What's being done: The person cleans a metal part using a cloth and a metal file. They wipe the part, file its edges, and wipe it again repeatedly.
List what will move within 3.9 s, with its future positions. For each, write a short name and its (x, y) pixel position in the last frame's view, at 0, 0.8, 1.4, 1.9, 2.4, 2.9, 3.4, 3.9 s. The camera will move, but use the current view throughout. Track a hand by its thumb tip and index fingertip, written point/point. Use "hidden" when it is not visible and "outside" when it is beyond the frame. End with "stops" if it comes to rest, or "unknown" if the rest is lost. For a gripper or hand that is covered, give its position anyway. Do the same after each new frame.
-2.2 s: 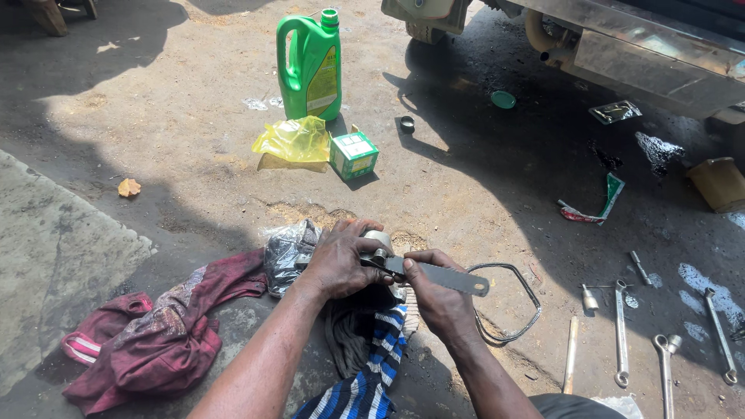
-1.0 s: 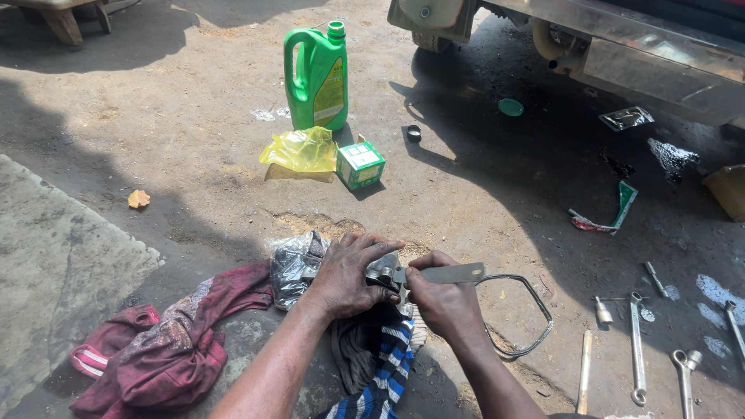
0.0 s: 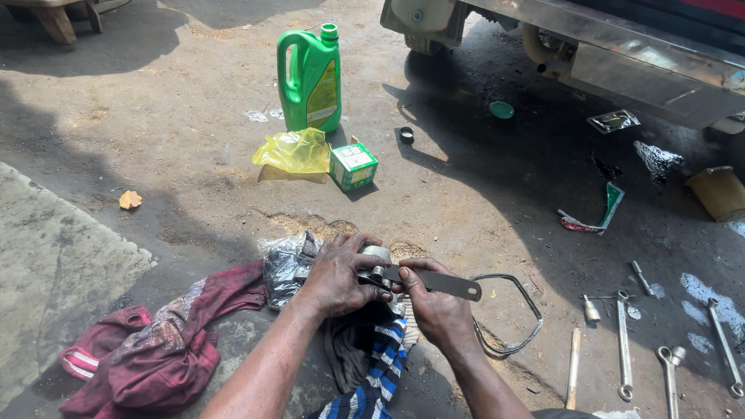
flat metal file blade: (432, 280) (440, 280) (431, 274) (434, 265) (433, 261) (434, 243) (427, 243) (417, 246)
left hand: (388, 303)/(386, 267) (382, 298)/(382, 234) (381, 296)/(386, 257) (383, 300)/(383, 267) (383, 302)/(382, 268) (384, 304)/(386, 267) stops
right hand: (402, 270)/(398, 269) (403, 265)/(400, 259) (396, 269)/(396, 257) (399, 266)/(397, 261) (397, 265)/(395, 261) (400, 255)/(399, 260) (394, 258)/(391, 266) (393, 259)/(391, 264)

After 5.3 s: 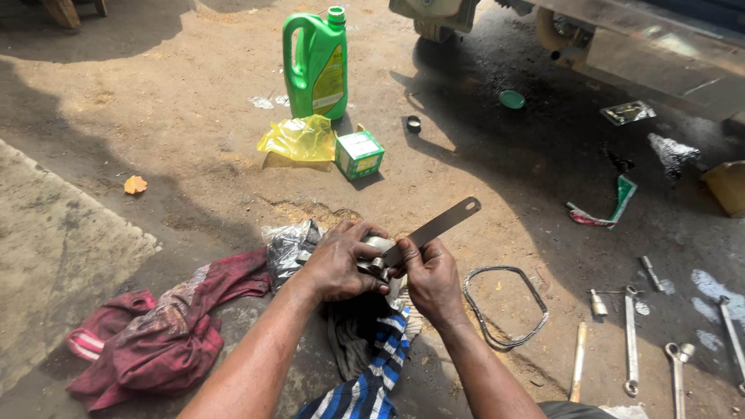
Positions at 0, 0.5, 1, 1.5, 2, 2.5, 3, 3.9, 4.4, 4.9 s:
left hand: (384, 295)/(389, 259) (383, 297)/(387, 262) (377, 298)/(381, 266) (381, 299)/(387, 260) (376, 298)/(383, 259) (377, 294)/(385, 262) (376, 291)/(374, 260) stops
right hand: (401, 242)/(400, 251) (396, 241)/(395, 252) (394, 244)/(391, 254) (397, 248)/(391, 254) (397, 251)/(390, 259) (406, 249)/(400, 257) (393, 253)/(388, 261) (397, 252)/(390, 259) (399, 251)/(392, 258) (391, 252)/(395, 259)

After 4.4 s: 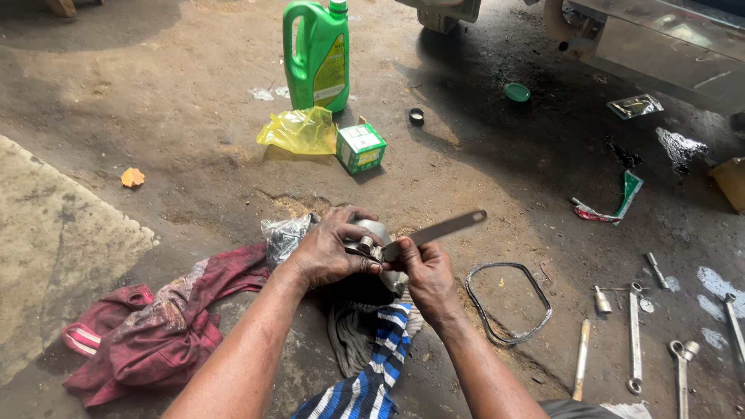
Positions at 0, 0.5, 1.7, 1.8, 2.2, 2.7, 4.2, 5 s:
flat metal file blade: (434, 232) (423, 221) (424, 221) (425, 223) (405, 223) (410, 219) (461, 183) (427, 219)
left hand: (377, 276)/(377, 244) (379, 281)/(380, 248) (378, 282)/(379, 250) (378, 284)/(379, 251) (378, 285)/(380, 249) (383, 290)/(386, 257) (357, 254)/(349, 238) (380, 269)/(376, 243)
right hand: (402, 241)/(395, 248) (394, 242)/(398, 249) (392, 243)/(395, 252) (396, 242)/(399, 250) (385, 247)/(387, 254) (390, 243)/(401, 251) (456, 210)/(439, 216) (393, 239)/(393, 235)

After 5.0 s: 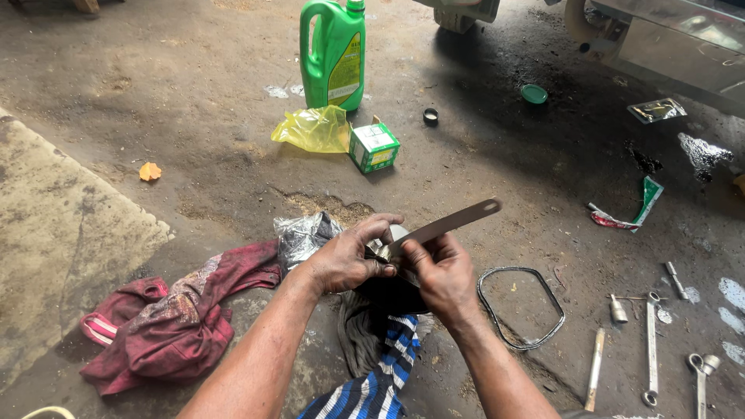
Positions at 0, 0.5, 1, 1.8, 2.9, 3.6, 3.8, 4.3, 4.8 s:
flat metal file blade: (443, 225) (446, 220) (442, 227) (444, 234) (433, 240) (439, 236) (445, 233) (446, 233) (451, 240)
right hand: (408, 245)/(408, 240) (409, 244)/(410, 240) (406, 251)/(408, 245) (402, 255)/(405, 250) (402, 259)/(401, 255) (402, 260)/(400, 256) (406, 251)/(406, 248) stops

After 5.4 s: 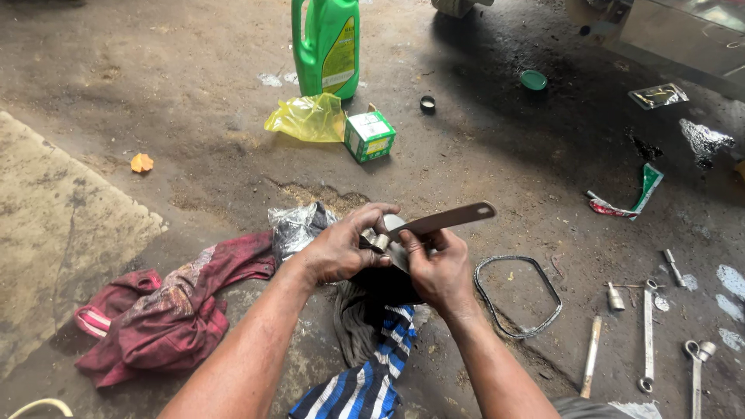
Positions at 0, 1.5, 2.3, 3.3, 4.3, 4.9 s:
flat metal file blade: (440, 221) (420, 235) (426, 237) (403, 223) (399, 238) (410, 247)
silver metal cover part: (389, 242) (394, 231) (397, 235) (397, 241) (398, 255) (397, 257)
left hand: (383, 262)/(384, 237) (389, 268)/(383, 246) (379, 272)/(381, 251) (373, 285)/(386, 252) (374, 302)/(392, 236) (376, 303)/(394, 234)
right hand: (404, 240)/(405, 238) (406, 255)/(403, 255) (405, 257)/(405, 257) (394, 257)/(388, 256) (405, 274)/(395, 269) (410, 277)/(403, 273)

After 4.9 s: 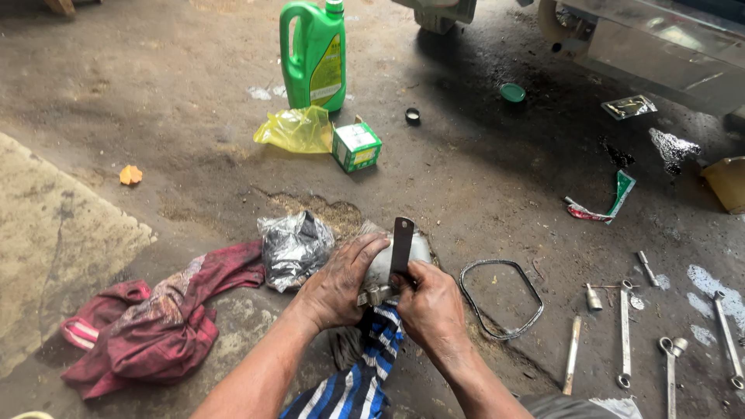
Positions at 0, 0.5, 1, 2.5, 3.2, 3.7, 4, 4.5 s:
flat metal file blade: (400, 253) (404, 243) (388, 250) (431, 241) (438, 288) (397, 282) stops
right hand: (401, 282)/(394, 278) (394, 276)/(390, 276) (389, 284)/(385, 288) (435, 255)/(428, 255) (432, 261)/(426, 242) (400, 291)/(405, 286) stops

